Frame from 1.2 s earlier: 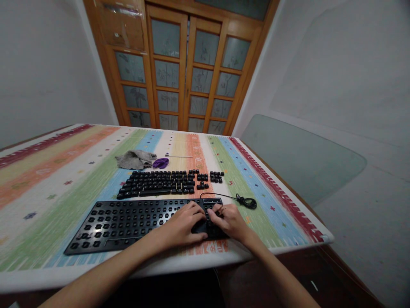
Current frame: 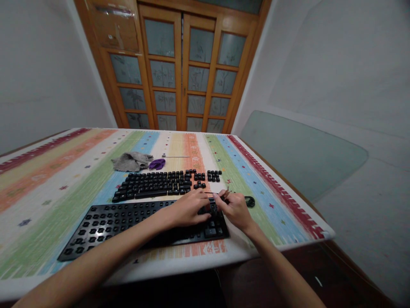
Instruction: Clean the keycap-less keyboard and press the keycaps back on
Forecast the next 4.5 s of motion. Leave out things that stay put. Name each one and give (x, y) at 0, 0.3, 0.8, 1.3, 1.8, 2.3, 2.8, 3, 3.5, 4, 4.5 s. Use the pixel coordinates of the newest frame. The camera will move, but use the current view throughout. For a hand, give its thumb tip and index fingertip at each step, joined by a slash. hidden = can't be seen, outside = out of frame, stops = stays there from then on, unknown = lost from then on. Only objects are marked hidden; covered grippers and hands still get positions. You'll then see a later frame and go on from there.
wire keycap puller: (222, 197) (226, 194) (236, 189) (238, 190) (239, 190) (239, 192) (239, 193) (239, 193) (237, 195) (229, 211) (222, 213)
black keycap: (213, 203) (217, 200) (221, 197) (223, 197) (213, 178) (211, 182) stops
left hand: (209, 217)/(211, 211) (216, 211)/(216, 206) (222, 202)/(225, 200) (222, 199)/(226, 196) (211, 182)/(215, 181) (208, 185)/(212, 185) (208, 185)/(212, 185) (208, 184)/(213, 182) (208, 185)/(211, 184) (205, 226)/(210, 215) (207, 234)/(209, 221)
right hand: (214, 194)/(218, 208) (218, 192)/(219, 205) (230, 184)/(228, 198) (232, 184)/(229, 199) (231, 184)/(229, 198) (232, 185)/(230, 199) (231, 186)/(229, 199) (231, 186)/(229, 199) (228, 189)/(227, 203) (219, 208)/(221, 219) (211, 211)/(214, 221)

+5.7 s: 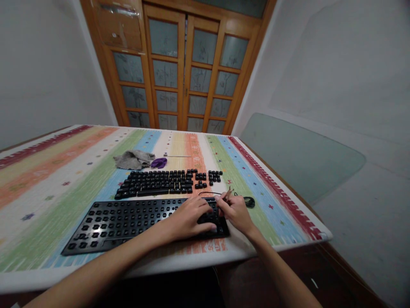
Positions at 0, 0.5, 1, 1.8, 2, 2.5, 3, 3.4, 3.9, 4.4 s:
wire keycap puller: (224, 198) (232, 197) (239, 197) (239, 199) (240, 200) (241, 202) (241, 203) (241, 203) (236, 212) (226, 212)
black keycap: (218, 211) (215, 208) (216, 183) (216, 183) hidden hidden hidden (215, 182) stops
left hand: (216, 229)/(211, 218) (215, 213)/(215, 210) (215, 185)/(215, 185) (215, 184)/(213, 184) (214, 183)/(213, 184) (216, 184)/(215, 184) (216, 185)/(216, 184) (214, 185)/(217, 183) (212, 230)/(214, 216) (210, 240)/(213, 222)
right hand: (216, 196)/(220, 213) (225, 194)/(226, 210) (231, 192)/(231, 208) (232, 194)/(231, 208) (233, 195)/(232, 211) (233, 197)/(233, 212) (233, 197)/(233, 211) (234, 197)/(233, 212) (227, 207)/(227, 221) (217, 209)/(220, 221)

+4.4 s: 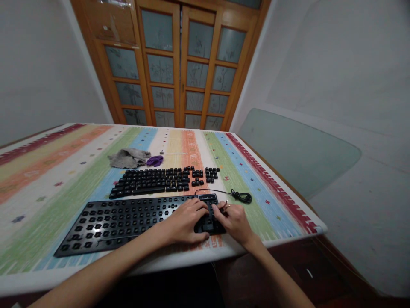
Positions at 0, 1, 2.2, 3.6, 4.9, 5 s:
wire keycap puller: (222, 209) (222, 213) (235, 203) (243, 199) stops
black keycap: hidden (215, 224) (220, 208) (220, 202) hidden hidden
left hand: (207, 237)/(209, 219) (208, 237)/(209, 218) (226, 218)/(220, 204) (226, 212)/(220, 200) (219, 183)/(217, 184) (219, 182)/(216, 184)
right hand: (213, 206)/(216, 218) (214, 210)/(216, 221) (233, 195)/(230, 205) (233, 195)/(229, 200) (237, 195)/(234, 196) (238, 195)/(234, 197)

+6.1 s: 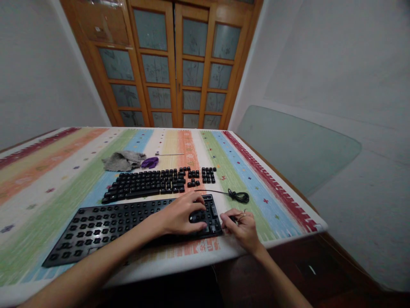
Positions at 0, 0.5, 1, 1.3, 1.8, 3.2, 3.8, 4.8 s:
wire keycap puller: (233, 218) (220, 222) (219, 207) (223, 202) (232, 207) (239, 205) (239, 206) (226, 216)
black keycap: hidden hidden (215, 224) (218, 219) (215, 220) (214, 186) stops
left hand: (205, 227)/(206, 216) (200, 241)/(205, 224) (200, 242)/(206, 223) (201, 244)/(207, 223) (216, 230)/(214, 224) (213, 188)/(213, 187) (213, 186)/(212, 187) (202, 226)/(203, 218)
right hand: (221, 214)/(222, 226) (209, 220)/(212, 230) (210, 205)/(215, 221) (215, 198)/(218, 211) (220, 203)/(222, 221) (231, 197)/(229, 210) (231, 198)/(231, 211) (222, 213)/(220, 222)

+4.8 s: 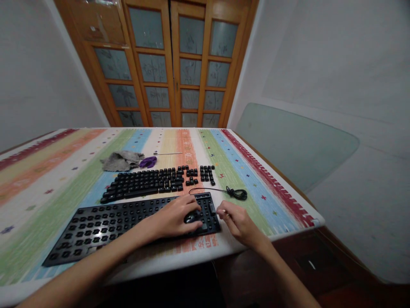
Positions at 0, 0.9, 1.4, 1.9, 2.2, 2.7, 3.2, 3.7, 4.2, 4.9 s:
wire keycap puller: (224, 213) (208, 239) (212, 212) hidden hidden hidden (213, 204) (211, 203) (220, 170) (218, 168)
black keycap: hidden (202, 226) (200, 201) (205, 184) stops
left hand: (200, 224)/(201, 216) (197, 233)/(197, 232) (197, 207)/(202, 199) (191, 214)/(193, 210) (192, 215)/(193, 213) (192, 215)/(193, 213) (196, 225)/(199, 217) (196, 225)/(200, 216) (196, 225)/(198, 219) (197, 226)/(199, 220)
right hand: (220, 211)/(218, 220) (206, 226)/(207, 228) (206, 204)/(197, 196) (207, 186)/(204, 183) (208, 185)/(206, 183) (211, 182)/(210, 180) (210, 207)/(216, 210) (209, 206)/(215, 209) (215, 171)/(219, 178) (213, 170)/(218, 177)

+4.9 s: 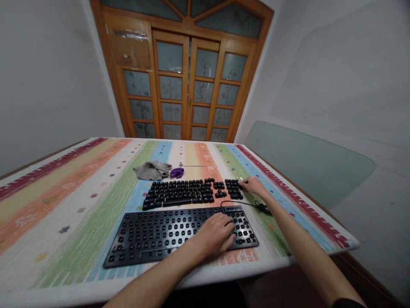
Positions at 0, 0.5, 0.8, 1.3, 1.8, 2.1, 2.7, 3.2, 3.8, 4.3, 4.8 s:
black keyboard without keycaps: (183, 234) (183, 234) (183, 234) (183, 234) (189, 232) (196, 233) (206, 229) (210, 230) stops
wire keycap puller: (242, 181) (243, 183) (244, 182) (241, 207) (247, 216) (253, 216) (265, 216) (208, 229) (198, 211) (216, 197) (229, 186)
small cleaning brush: hidden hidden hidden hidden hidden hidden hidden hidden hidden (153, 177) (124, 190)
left hand: (235, 238)/(235, 232) (235, 238)/(235, 231) (235, 237)/(234, 231) (170, 210)/(170, 201) (122, 228)/(122, 220) (123, 231)/(128, 220) (144, 228)/(145, 220) (194, 239)/(194, 220) (181, 220)/(185, 216) (151, 176)/(151, 176) (124, 191)/(123, 192)
right hand: (237, 184)/(243, 191) (242, 184)/(245, 191) (242, 184)/(244, 189) (241, 210)/(241, 211) (243, 215)/(243, 218) (248, 215)/(248, 217) (258, 214)/(261, 212) (202, 233)/(196, 228) (195, 223)/(189, 209) (212, 201)/(208, 192) (225, 187)/(222, 183)

